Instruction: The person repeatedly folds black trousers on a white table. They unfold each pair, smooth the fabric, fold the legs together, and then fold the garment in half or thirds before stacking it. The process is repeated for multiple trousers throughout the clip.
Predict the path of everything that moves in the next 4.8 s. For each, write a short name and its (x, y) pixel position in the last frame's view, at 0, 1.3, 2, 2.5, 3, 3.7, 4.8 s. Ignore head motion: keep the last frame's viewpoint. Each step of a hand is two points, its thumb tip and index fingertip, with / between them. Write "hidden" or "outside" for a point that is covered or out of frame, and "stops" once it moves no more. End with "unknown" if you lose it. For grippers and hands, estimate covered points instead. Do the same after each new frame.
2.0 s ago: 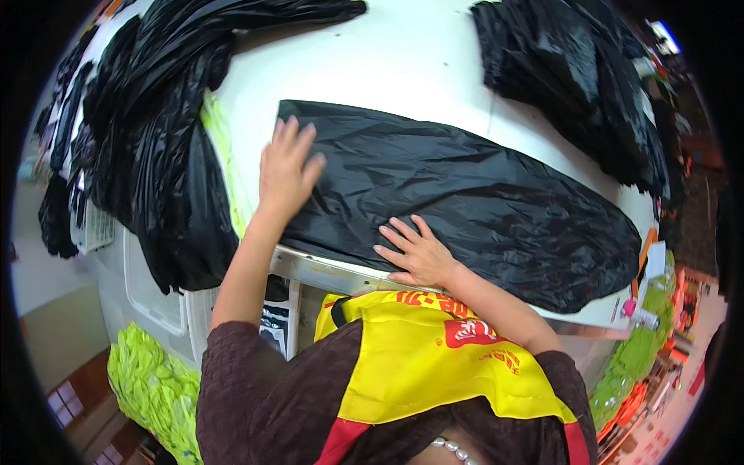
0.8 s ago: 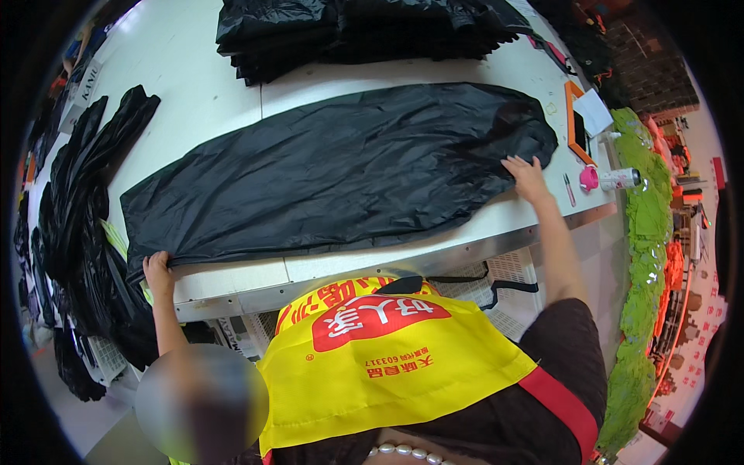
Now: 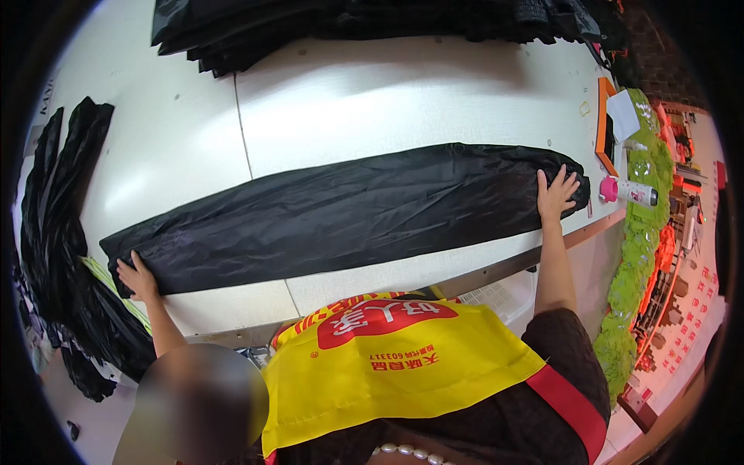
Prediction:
black trousers: (355, 212) (371, 219) (465, 188) (439, 205) (446, 214) (431, 211) (472, 179)
left hand: (133, 252)/(117, 260) (260, 116)/(258, 6) (379, 224)/(393, 195) (297, 203)/(286, 188) (303, 205)/(285, 183) (287, 260)/(292, 236) (440, 189)/(416, 160)
right hand: (540, 171)/(565, 165) (286, 299)/(260, 263) (447, 246)/(451, 235) (555, 179)/(557, 175) (561, 173)/(576, 162) (443, 174)/(433, 154) (503, 204)/(499, 189)

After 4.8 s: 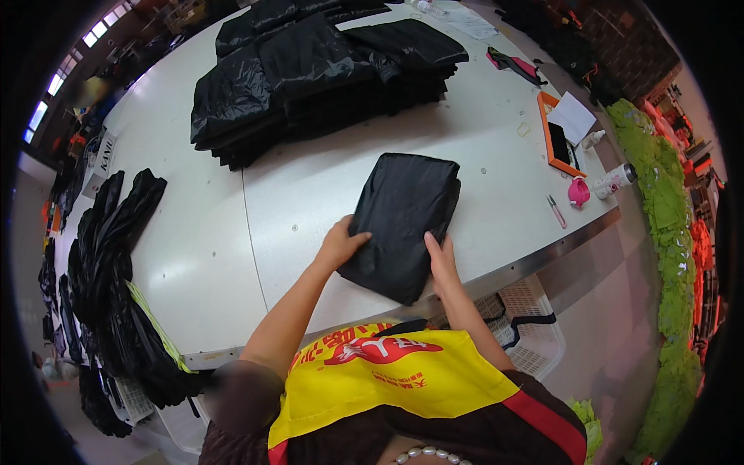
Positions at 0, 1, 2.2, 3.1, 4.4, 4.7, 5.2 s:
black trousers: (401, 223) (418, 10) (391, 34) stops
black trousers: hidden hidden hidden (124, 306) (115, 327) (156, 345) (166, 342)
left hand: (370, 233)/(356, 219) outside (156, 348)/(140, 352) (130, 331)/(128, 340) (125, 353)/(129, 349) (247, 412)/(258, 411) (179, 333)/(153, 318)
right hand: (430, 235)/(437, 230) outside (285, 324)/(272, 307) (284, 319)/(271, 301) (285, 321)/(272, 301) (191, 280)/(197, 289) (285, 392)/(277, 390)

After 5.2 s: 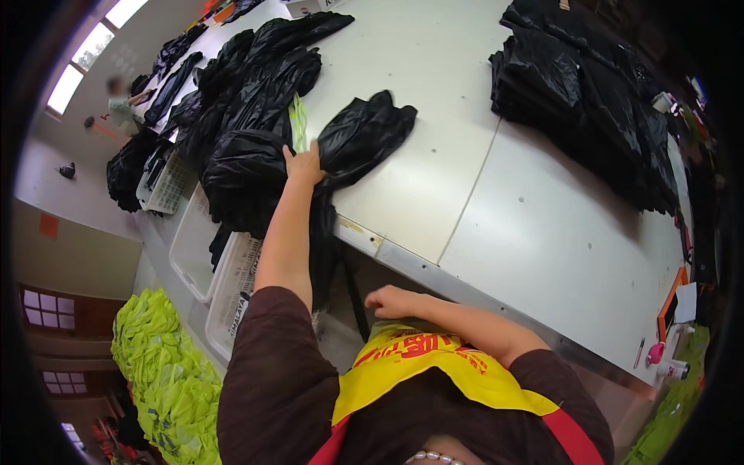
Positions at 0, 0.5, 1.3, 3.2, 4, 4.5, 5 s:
black trousers: (308, 169) (428, 279) (421, 343) (315, 246) (316, 340) (367, 430) (350, 289)
left hand: (323, 175)/(312, 140) (433, 349)/(435, 322) (363, 361)/(361, 362) unknown
right hand: (377, 309)/(368, 300) (470, 226)/(456, 227) (480, 385)/(477, 320) unknown

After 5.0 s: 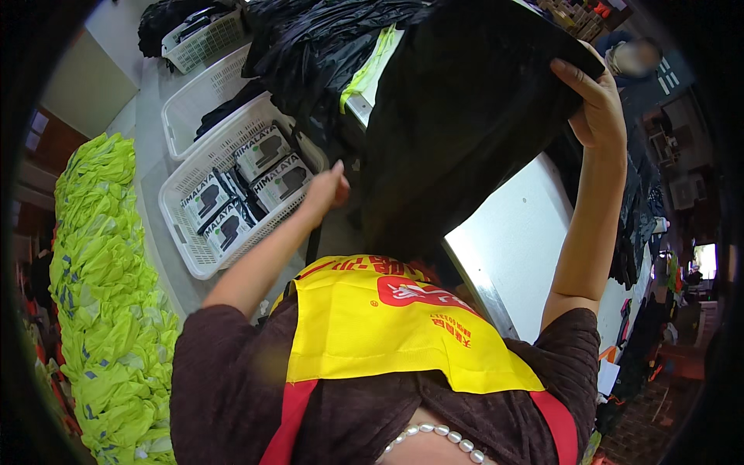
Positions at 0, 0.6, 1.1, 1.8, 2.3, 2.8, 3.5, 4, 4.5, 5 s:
black trousers: (453, 134) (480, 137) (501, 161) (423, 152) (406, 96) (544, 2) (503, 213) (488, 200) (485, 174) (478, 172)
left hand: (343, 158)/(348, 182) (398, 195)/(412, 208) (390, 191)/(412, 202) (301, 138)/(310, 134) (294, 51)/(293, 52) unknown
right hand: (560, 63)/(555, 41) (581, 72)/(573, 38) (637, 118)/(627, 92) (648, 160)/(645, 138) (638, 36)/(636, 22) unknown

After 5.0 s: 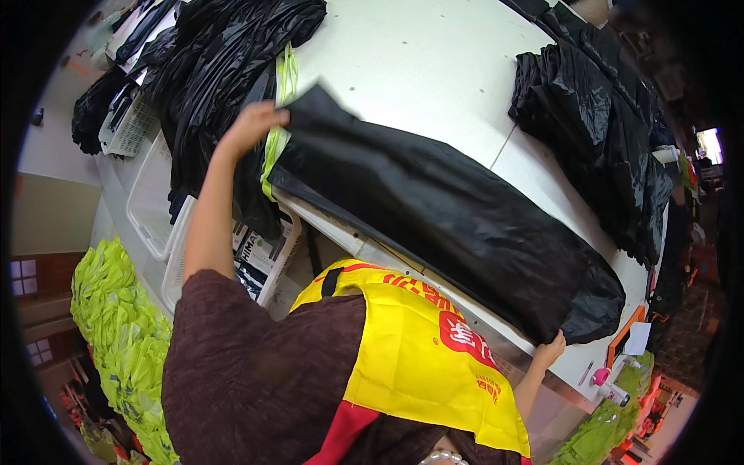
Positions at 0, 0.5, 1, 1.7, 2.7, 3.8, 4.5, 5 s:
black trousers: (453, 215) (446, 221) (453, 221) (468, 228) (463, 232) (465, 230) (548, 223) (516, 200)
left hand: (285, 119)/(281, 122) (343, 47)/(346, 37) (311, 84)/(310, 89) outside (283, 189)/(272, 183) (290, 122)/(280, 135) (382, 1)/(369, 9) (274, 63)/(275, 62)
right hand: (549, 346)/(561, 330) (555, 350)/(564, 333) (552, 345)/(561, 329) (552, 339)/(562, 325) (551, 345)/(564, 334) (584, 337)/(588, 317) (663, 324)/(664, 318) (571, 368)/(580, 357)

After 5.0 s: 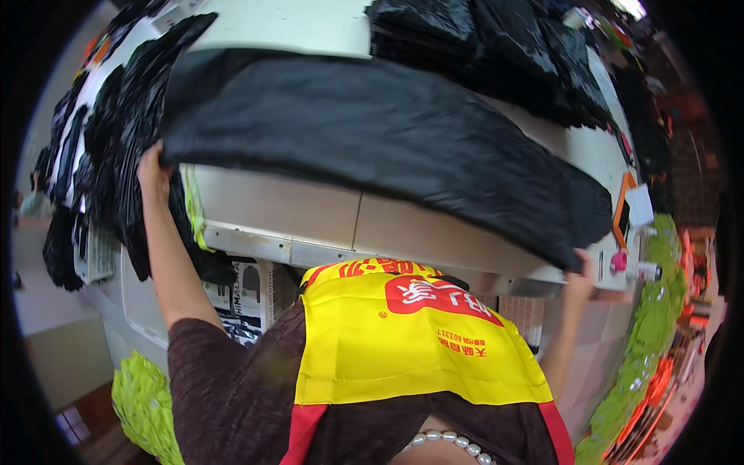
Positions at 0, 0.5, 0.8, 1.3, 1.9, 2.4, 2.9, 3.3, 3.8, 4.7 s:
black trousers: (389, 134) (424, 196) (448, 188) (457, 190) (447, 196) (440, 183) (419, 172) (399, 176) (393, 182) (520, 174)
left hand: (158, 144)/(160, 142) (210, 191)/(202, 200) (262, 195)/(261, 203) (245, 226)/(229, 203) (194, 187)/(197, 183) (225, 142)/(223, 137) (211, 143)/(190, 138) (215, 140)/(194, 134) (217, 152)/(221, 155) (569, 209)/(588, 195)
right hand: (571, 266)/(575, 250) (562, 256)/(559, 255) (577, 219)/(572, 219) (581, 251)/(596, 233) (585, 252)/(583, 248) (574, 221)/(580, 224) (575, 209)/(591, 200) (567, 205)/(581, 201) (425, 191)/(433, 163) (423, 252)/(428, 225)

